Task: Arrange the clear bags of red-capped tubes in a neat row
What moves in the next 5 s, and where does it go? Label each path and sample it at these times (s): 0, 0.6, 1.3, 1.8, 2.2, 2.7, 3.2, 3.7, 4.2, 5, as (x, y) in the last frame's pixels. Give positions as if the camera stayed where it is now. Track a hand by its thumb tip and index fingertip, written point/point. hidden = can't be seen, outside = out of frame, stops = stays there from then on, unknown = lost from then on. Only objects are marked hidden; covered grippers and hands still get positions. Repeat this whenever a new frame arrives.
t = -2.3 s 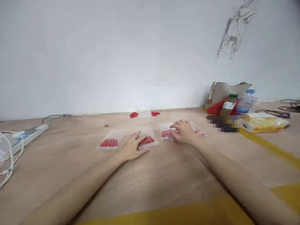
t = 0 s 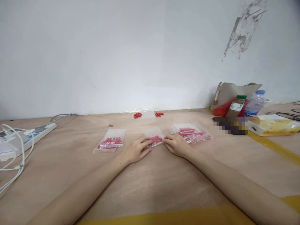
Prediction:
clear bag of red-capped tubes: (153, 136) (153, 138) (152, 137) (152, 137) (154, 138) (151, 141) (148, 136) (138, 125) (130, 130) (120, 136)
clear bag of red-capped tubes: hidden hidden hidden hidden hidden (186, 130) (185, 130) (186, 130) (192, 125) (154, 136)
left hand: (150, 150)/(154, 143) (146, 146)/(148, 146) (146, 145)/(148, 146) (146, 145)/(144, 147) (146, 145)/(142, 149) (145, 149)/(147, 144) (142, 140)/(146, 133) (132, 127)/(135, 126) unknown
right hand: (165, 142)/(161, 142) (164, 143)/(160, 142) (149, 143)/(151, 145) (154, 141)/(155, 145) (163, 141)/(165, 144) (161, 147)/(167, 145) (180, 135)/(181, 128) (184, 130)/(179, 129) (190, 122)/(185, 120) (156, 147)/(150, 143)

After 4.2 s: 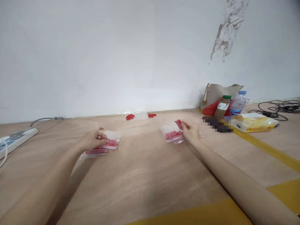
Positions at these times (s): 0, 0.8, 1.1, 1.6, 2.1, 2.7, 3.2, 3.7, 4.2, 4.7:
clear bag of red-capped tubes: (121, 133) (110, 140) (110, 140) (110, 140) (110, 140) (110, 140) (110, 140) hidden hidden hidden
clear bag of red-capped tubes: (183, 125) (147, 138) (148, 138) (147, 140) (145, 139) (147, 139) (145, 141) (130, 130) (114, 140) (115, 139)
clear bag of red-capped tubes: hidden (171, 132) (171, 132) (171, 132) (171, 132) hidden hidden (170, 133) (162, 136) (152, 139)
right hand: (181, 122)/(177, 120) (148, 149)/(142, 145) (159, 145)/(158, 143) (159, 144)/(159, 145) (143, 146)/(146, 149) (159, 141)/(160, 144) (157, 147)/(158, 147) (171, 142)/(168, 133) (165, 146)/(157, 140) (166, 148)/(160, 141)

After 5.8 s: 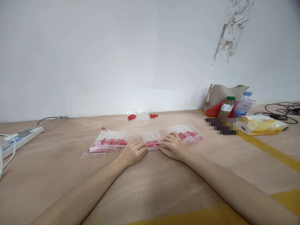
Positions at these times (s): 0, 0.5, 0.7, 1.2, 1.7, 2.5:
clear bag of red-capped tubes: (152, 141) (151, 141) (152, 141) (152, 140) (151, 143) (126, 132)
clear bag of red-capped tubes: hidden (177, 134) (177, 134) (177, 134) (176, 134) (160, 140)
left hand: (147, 148)/(147, 149) (148, 150)/(147, 151) (147, 150)/(147, 152) (144, 150)/(143, 153) (145, 151)/(150, 142) (121, 137)/(127, 133)
right hand: (160, 147)/(158, 145) (152, 148)/(152, 150) (153, 147)/(155, 150) (165, 143)/(164, 145) (173, 140)/(172, 138) (162, 153)/(157, 142)

